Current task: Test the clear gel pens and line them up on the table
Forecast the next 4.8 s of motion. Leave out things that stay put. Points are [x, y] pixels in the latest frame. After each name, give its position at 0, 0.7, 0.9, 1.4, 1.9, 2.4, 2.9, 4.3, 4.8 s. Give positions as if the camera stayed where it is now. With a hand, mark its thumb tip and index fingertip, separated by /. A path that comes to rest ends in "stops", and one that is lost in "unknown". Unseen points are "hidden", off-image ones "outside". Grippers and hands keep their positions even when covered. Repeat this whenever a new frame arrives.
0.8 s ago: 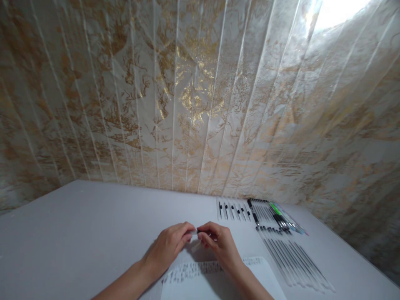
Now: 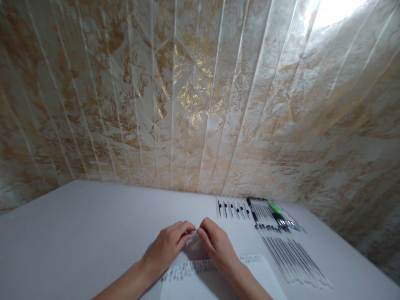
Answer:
clear gel pen: [186, 232] [186, 232] [186, 234] [186, 232] [182, 231] [182, 230] [181, 229] outside [232, 292]
sheet of paper with writing: [216, 282] [216, 282] [216, 282] [216, 282] [216, 282] [216, 282] [216, 282] outside outside
left hand: [190, 236]/[195, 237] [189, 235]/[194, 236] [190, 236]/[195, 238] [190, 235]/[195, 235] [192, 234]/[197, 236] [193, 234]/[196, 238] [191, 233]/[196, 238] outside unknown
right hand: [199, 228]/[202, 239] [199, 228]/[200, 236] [201, 227]/[204, 242] [197, 231]/[200, 240] [198, 225]/[200, 248] [199, 225]/[201, 253] [196, 229]/[202, 248] outside [207, 272]/[200, 266]

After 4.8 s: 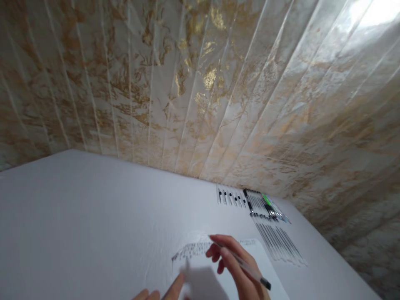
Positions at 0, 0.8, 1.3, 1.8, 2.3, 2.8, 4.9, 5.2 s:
clear gel pen: [242, 263] [206, 265] [203, 266] [203, 266] [204, 267] [204, 267] [312, 290] [253, 274]
sheet of paper with writing: [238, 281] [231, 273] stops
right hand: [221, 246]/[210, 242] [180, 265]/[185, 270] [178, 268]/[181, 275] [179, 269]/[183, 277] [177, 269]/[182, 277] [179, 269]/[183, 276] [278, 295]/outside outside

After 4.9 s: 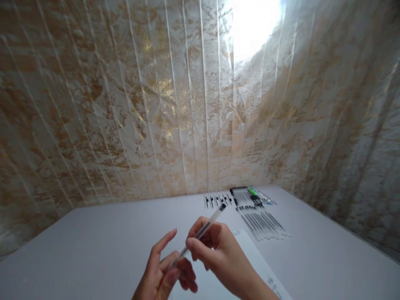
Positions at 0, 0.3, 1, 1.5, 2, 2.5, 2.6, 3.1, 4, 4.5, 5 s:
clear gel pen: [199, 234] [189, 244] [260, 192] [280, 225] stops
clear gel pen: [204, 203] [204, 203] [204, 203] [204, 203] [208, 200] [202, 205] [198, 212] [185, 230] [168, 222] [176, 222] [177, 219]
black ink refill: [208, 203] [208, 203] [208, 203] [208, 203] [208, 203] [201, 214] [200, 216] [191, 230] [194, 215] [189, 217] hidden
right hand: [183, 243]/[190, 251] [179, 262]/[180, 269] [257, 203]/[259, 211] [280, 215]/[277, 214] [280, 212]/[276, 212] [280, 212]/[278, 210] [275, 211]/[273, 208] [213, 226]/[204, 221] [208, 211]/[209, 214] [202, 208]/[201, 208] [209, 204]/[208, 206]

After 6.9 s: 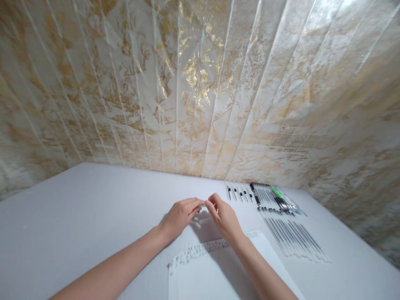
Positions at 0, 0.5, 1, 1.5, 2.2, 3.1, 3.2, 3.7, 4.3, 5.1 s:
clear gel pen: [190, 206] [190, 206] [191, 205] [195, 207] [211, 209] [199, 286] [201, 272] [203, 273] [201, 275] [212, 271]
sheet of paper with writing: [224, 272] [224, 272] [224, 272] [224, 272] [224, 272] outside outside [236, 293] stops
black pen end plug: [205, 204] [205, 205] [205, 206] [209, 207] [226, 205] [220, 275] [222, 259] [224, 274] [221, 274] [238, 276]
left hand: [199, 208]/[207, 207] [198, 209]/[207, 208] [197, 209]/[206, 207] [199, 210]/[208, 208] [215, 205]/[222, 197] [167, 271]/[165, 273] [170, 263]/[170, 267] [181, 248]/[177, 252] [180, 248]/[176, 252] [180, 248]/[179, 242]
right hand: [207, 201]/[209, 212] [208, 201]/[209, 211] [208, 201]/[211, 213] [209, 199]/[213, 215] [203, 212]/[200, 216] [172, 299]/[179, 299] [175, 287]/[182, 291] [178, 276]/[182, 283] [180, 279]/[183, 286] [186, 264]/[189, 275]

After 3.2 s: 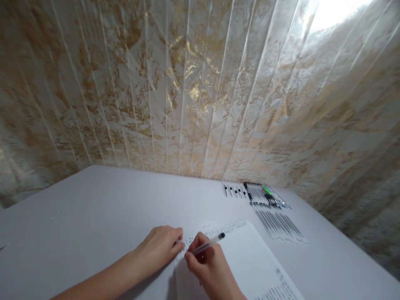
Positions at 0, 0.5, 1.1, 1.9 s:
clear gel pen: [206, 245] [206, 248] [205, 249] [214, 244]
sheet of paper with writing: [234, 268] [232, 256] stops
black pen end plug: [221, 236] [223, 247] [220, 247] [233, 246]
left hand: [180, 243]/[179, 248] [187, 233]/[184, 237] [186, 233]/[183, 237] [187, 233]/[186, 228]
right hand: [186, 256]/[192, 258] [187, 251]/[191, 255] [189, 253]/[192, 257] [194, 240]/[196, 249]

